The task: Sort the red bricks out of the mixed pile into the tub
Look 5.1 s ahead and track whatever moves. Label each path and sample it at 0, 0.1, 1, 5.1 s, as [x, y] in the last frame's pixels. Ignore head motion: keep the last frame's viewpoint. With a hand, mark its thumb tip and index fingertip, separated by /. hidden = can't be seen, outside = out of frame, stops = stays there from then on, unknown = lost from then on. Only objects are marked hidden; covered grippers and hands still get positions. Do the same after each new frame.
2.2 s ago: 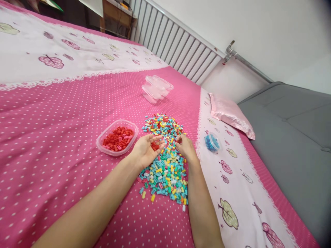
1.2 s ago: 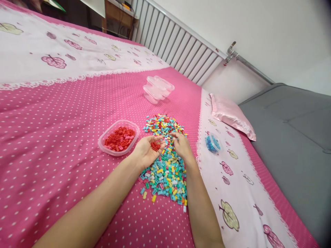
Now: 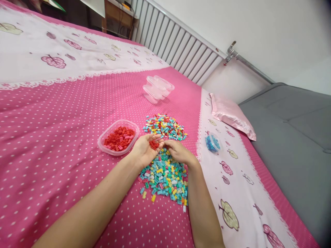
handful of red bricks: [154, 144] [154, 143] [119, 119] hidden
left hand: [155, 138]/[159, 135] [156, 136]/[160, 133] [110, 104]/[123, 101] unknown
right hand: [170, 149]/[159, 148] [171, 151]/[159, 151] [173, 155]/[165, 155] [183, 162]/[192, 147]

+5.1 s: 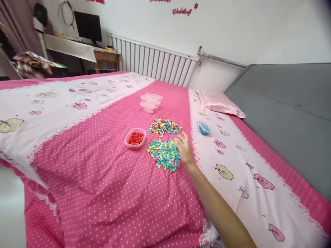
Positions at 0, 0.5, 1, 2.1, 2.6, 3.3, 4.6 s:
right hand: [177, 140]/[181, 132] [177, 135]/[173, 137] [168, 137]/[162, 137] [162, 124]/[162, 120] [165, 129]/[164, 127] [180, 144]/[177, 137] [195, 141]/[191, 139]

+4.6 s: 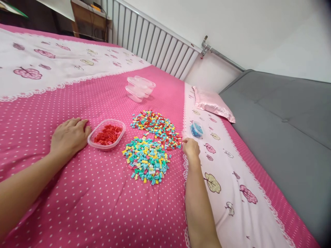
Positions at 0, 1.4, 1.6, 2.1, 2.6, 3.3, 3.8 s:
handful of red bricks: hidden hidden hidden [180, 138] [190, 139] [184, 139] hidden
right hand: [185, 144]/[181, 142] [182, 137]/[181, 136] [178, 139]/[178, 137] [178, 140]/[177, 138] [193, 135]/[191, 136] [184, 135]/[184, 132] [175, 138]/[175, 139]

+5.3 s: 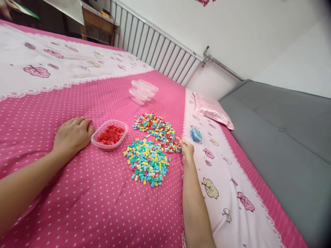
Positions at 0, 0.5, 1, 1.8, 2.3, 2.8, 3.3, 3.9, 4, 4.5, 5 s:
right hand: [180, 142]/[180, 142] [178, 143]/[178, 143] [188, 138]/[185, 138] [182, 138]/[182, 138] [186, 138]/[184, 139] [176, 145]/[173, 142] [180, 138]/[180, 141] [176, 142]/[175, 141] [175, 144]/[174, 142] [175, 146]/[175, 145] [191, 136]/[191, 134]

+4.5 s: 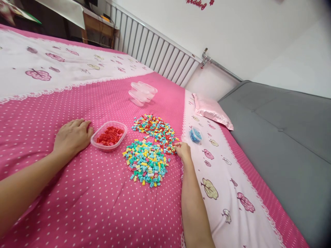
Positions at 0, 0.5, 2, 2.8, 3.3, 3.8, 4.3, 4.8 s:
right hand: [175, 147]/[174, 146] [190, 137]/[189, 135] [176, 151]/[178, 149] unknown

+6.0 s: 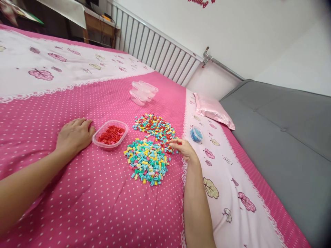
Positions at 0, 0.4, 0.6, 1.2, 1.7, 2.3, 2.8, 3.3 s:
right hand: [170, 145]/[170, 143] [168, 156]/[168, 153] [167, 151]/[169, 150] [189, 134]/[187, 134] [169, 150]/[171, 146] [171, 147]/[171, 145] [184, 136]/[186, 134] [183, 136]/[182, 133]

